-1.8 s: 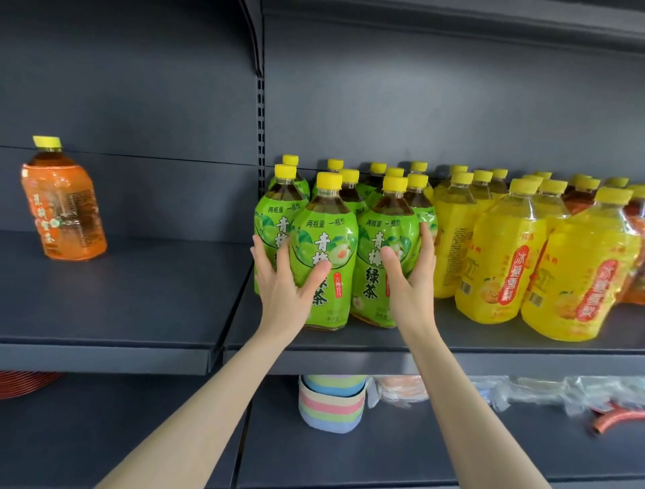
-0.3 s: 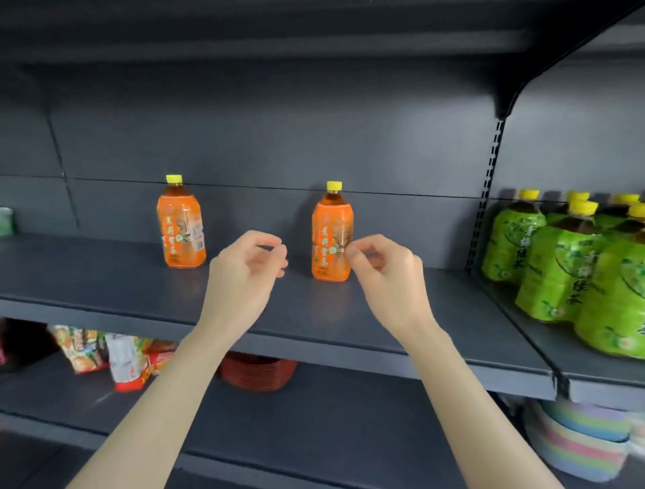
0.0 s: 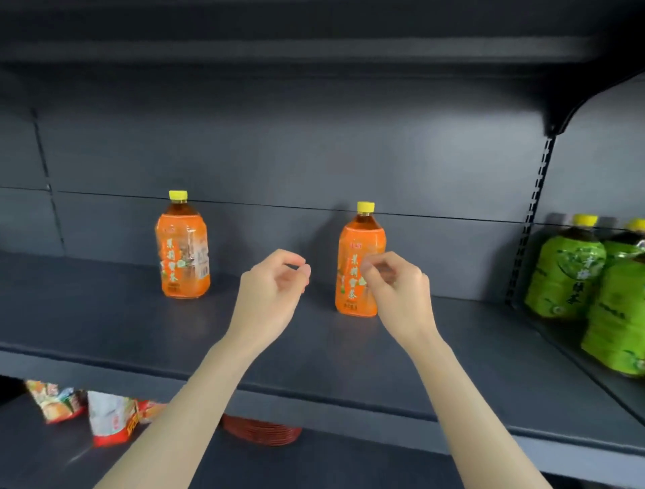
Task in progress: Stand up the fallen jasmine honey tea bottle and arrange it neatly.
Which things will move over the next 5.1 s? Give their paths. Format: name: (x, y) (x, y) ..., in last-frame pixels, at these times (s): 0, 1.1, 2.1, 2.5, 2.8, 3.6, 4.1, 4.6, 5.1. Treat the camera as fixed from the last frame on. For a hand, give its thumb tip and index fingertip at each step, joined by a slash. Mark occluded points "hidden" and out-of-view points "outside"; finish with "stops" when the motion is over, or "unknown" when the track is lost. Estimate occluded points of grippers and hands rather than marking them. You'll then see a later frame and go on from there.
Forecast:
orange jasmine honey tea bottle: (360, 263) (258, 264) (234, 259) (331, 274) (636, 448) hidden hidden outside outside
orange jasmine honey tea bottle: (182, 249) (182, 249) (180, 257) (241, 257) (450, 382) hidden hidden outside outside
left hand: (306, 265)/(310, 267) (244, 276)/(249, 249) (181, 244)/(179, 238) (235, 239)/(249, 230) (489, 370)/(458, 322) unknown
right hand: (365, 261)/(359, 262) (243, 236)/(270, 227) (210, 231)/(243, 239) (311, 237)/(333, 247) outside/(630, 394) unknown

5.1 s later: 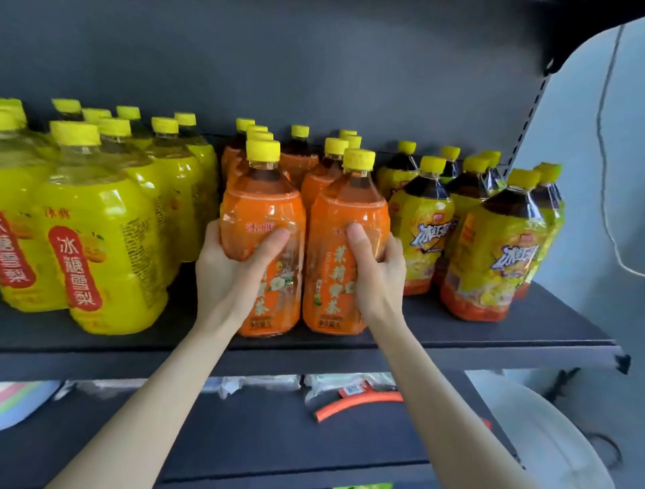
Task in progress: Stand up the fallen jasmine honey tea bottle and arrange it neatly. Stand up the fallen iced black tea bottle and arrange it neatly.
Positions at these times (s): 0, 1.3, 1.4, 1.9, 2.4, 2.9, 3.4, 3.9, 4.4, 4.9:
yellow-label iced black tea bottle: (497, 250) (497, 250) (497, 250) (497, 250) (517, 255) (556, 254) outside stops
yellow-label iced black tea bottle: (544, 222) (544, 222) (544, 222) (544, 222) (544, 222) (531, 243) (604, 265) (562, 258) (548, 255) (545, 253)
yellow-label iced black tea bottle: hidden (554, 211) (554, 211) (554, 211) (554, 211) (554, 211) (554, 211) (554, 211) (529, 222) (516, 217)
left hand: (287, 233)/(252, 215) (279, 239)/(268, 223) (326, 241)/(321, 231) (511, 295)/(517, 301) (542, 234)/(477, 193) (548, 236)/(474, 200) (627, 259)/(587, 231) (590, 252)/(528, 218) (581, 251)/(506, 220) (575, 249)/(504, 222)
right hand: (349, 227)/(355, 228) (395, 233)/(395, 219) (427, 236)/(418, 231) (588, 285)/(587, 291) (561, 230)/(561, 218) (538, 230)/(556, 206) (620, 255)/(606, 219) (592, 226)/(574, 209) (544, 219)/(535, 206) (532, 215)/(519, 203)

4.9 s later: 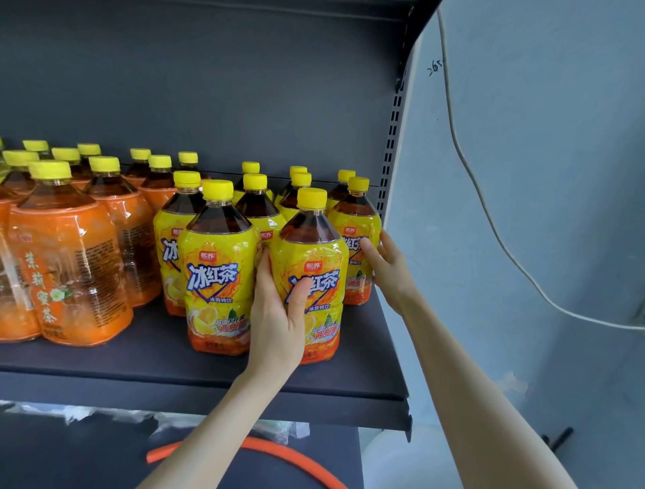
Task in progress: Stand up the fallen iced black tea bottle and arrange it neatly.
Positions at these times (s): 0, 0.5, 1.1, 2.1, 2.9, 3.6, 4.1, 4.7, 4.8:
yellow-label iced black tea bottle: (220, 272) (220, 272) (220, 272) (220, 272) (220, 272) (101, 276) stops
yellow-label iced black tea bottle: (309, 278) (309, 279) (312, 278) (343, 259) (340, 254) stops
yellow-label iced black tea bottle: (356, 240) (352, 237) (351, 231) (328, 206) stops
left hand: (305, 272)/(268, 242) (305, 276)/(269, 241) (305, 272)/(275, 240) (321, 250)/(323, 234) (304, 284)/(308, 279) (176, 280)/(193, 270) (190, 264)/(140, 240) (212, 248)/(160, 226) (212, 248)/(166, 226)
right hand: (362, 238)/(361, 226) (356, 238)/(357, 226) (355, 238)/(363, 226) (351, 253)/(356, 224) (358, 266)/(357, 262) (193, 264)/(219, 244) (223, 268)/(247, 247) stops

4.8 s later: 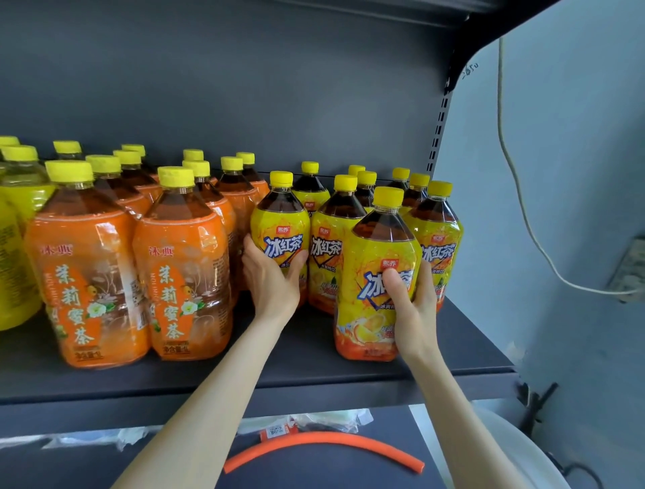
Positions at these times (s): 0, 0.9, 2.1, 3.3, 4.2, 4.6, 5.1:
yellow-label iced black tea bottle: (378, 278) (382, 279) (344, 277) (312, 249) stops
yellow-label iced black tea bottle: (279, 240) (304, 237) (310, 207) stops
yellow-label iced black tea bottle: (334, 244) (334, 244) (334, 244) (371, 252) stops
left hand: (306, 250)/(250, 231) (316, 239)/(270, 220) (299, 248)/(316, 235) (321, 237)/(294, 217) (365, 267)/(277, 230) (365, 267)/(279, 230) (356, 268)/(277, 229)
right hand: (382, 271)/(396, 246) (390, 271)/(400, 248) (350, 268)/(370, 251) (357, 266)/(388, 216) (397, 271)/(464, 231) (398, 262)/(460, 230) (391, 267)/(457, 231)

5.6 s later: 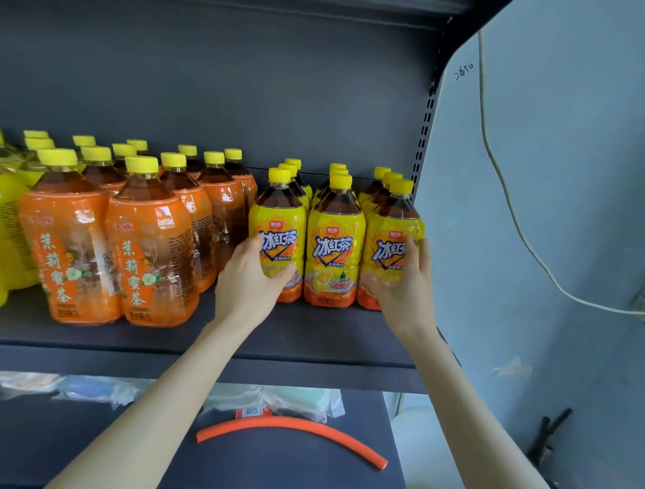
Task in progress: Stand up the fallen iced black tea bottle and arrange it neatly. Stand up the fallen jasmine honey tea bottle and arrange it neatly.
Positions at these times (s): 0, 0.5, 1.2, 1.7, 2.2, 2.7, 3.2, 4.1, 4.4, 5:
orange jasmine honey tea bottle: (152, 248) (152, 248) (152, 249) (146, 250) (124, 254) (118, 249) (117, 250) (55, 260) (57, 259) (77, 257)
orange jasmine honey tea bottle: (73, 244) (73, 244) (75, 244) (49, 240) (26, 239) stops
orange jasmine honey tea bottle: (193, 224) (193, 224) (193, 224) (193, 224) (193, 224) (193, 224) (206, 219) (203, 229) (220, 231) (217, 244)
left hand: (292, 260)/(258, 228) (127, 262)/(129, 267) (78, 233)/(55, 205) (53, 231)/(23, 202) (70, 243)/(85, 212) (99, 233)/(90, 216) (93, 237)/(91, 217) (6, 244)/(54, 224) (10, 245)/(56, 225) (43, 244)/(66, 223)
right hand: (366, 269)/(405, 233) (224, 258)/(227, 255) (105, 232)/(181, 221) (111, 238)/(170, 228) (138, 243)/(164, 233) (189, 216)/(215, 206) (183, 227)/(218, 205) (172, 240)/(213, 216) (192, 235)/(235, 215) (189, 251)/(230, 226)

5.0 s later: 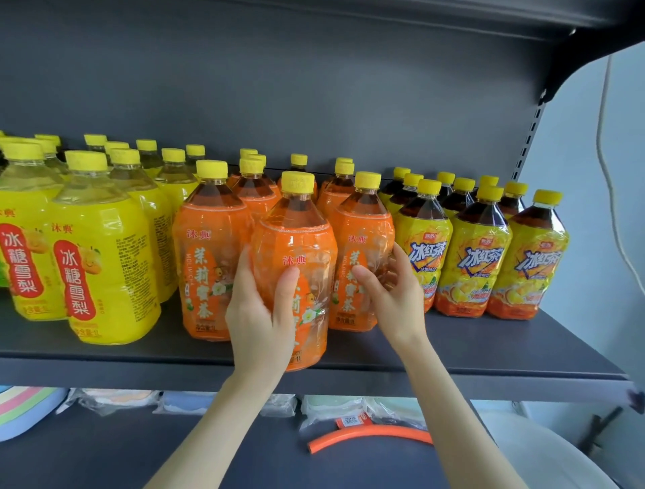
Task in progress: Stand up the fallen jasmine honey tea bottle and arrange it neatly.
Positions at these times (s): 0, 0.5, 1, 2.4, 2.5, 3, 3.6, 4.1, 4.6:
orange jasmine honey tea bottle: (294, 276) (311, 266) (321, 258) (348, 242) (347, 242) (347, 241) (337, 224) stops
orange jasmine honey tea bottle: (213, 256) (213, 256) (213, 256) (213, 256) (213, 256) (213, 256) (213, 256) (208, 257) (249, 265)
orange jasmine honey tea bottle: (361, 256) (382, 262) (404, 271) (422, 274) (421, 274) (420, 273) (370, 272) (328, 266) (359, 275)
left hand: (291, 265)/(253, 239) (327, 266)/(274, 230) (330, 260)/(293, 230) (347, 244)/(328, 221) (347, 244)/(329, 222) (349, 243)/(325, 220) (251, 280)/(207, 264) (223, 270)/(201, 240) (248, 273)/(243, 245)
right hand: (356, 265)/(381, 238) (379, 273)/(400, 249) (406, 284)/(424, 259) (424, 288)/(435, 267) (424, 289)/(435, 268) (425, 290)/(434, 268) (373, 289)/(384, 269) (297, 280)/(326, 257) (323, 286)/(351, 260)

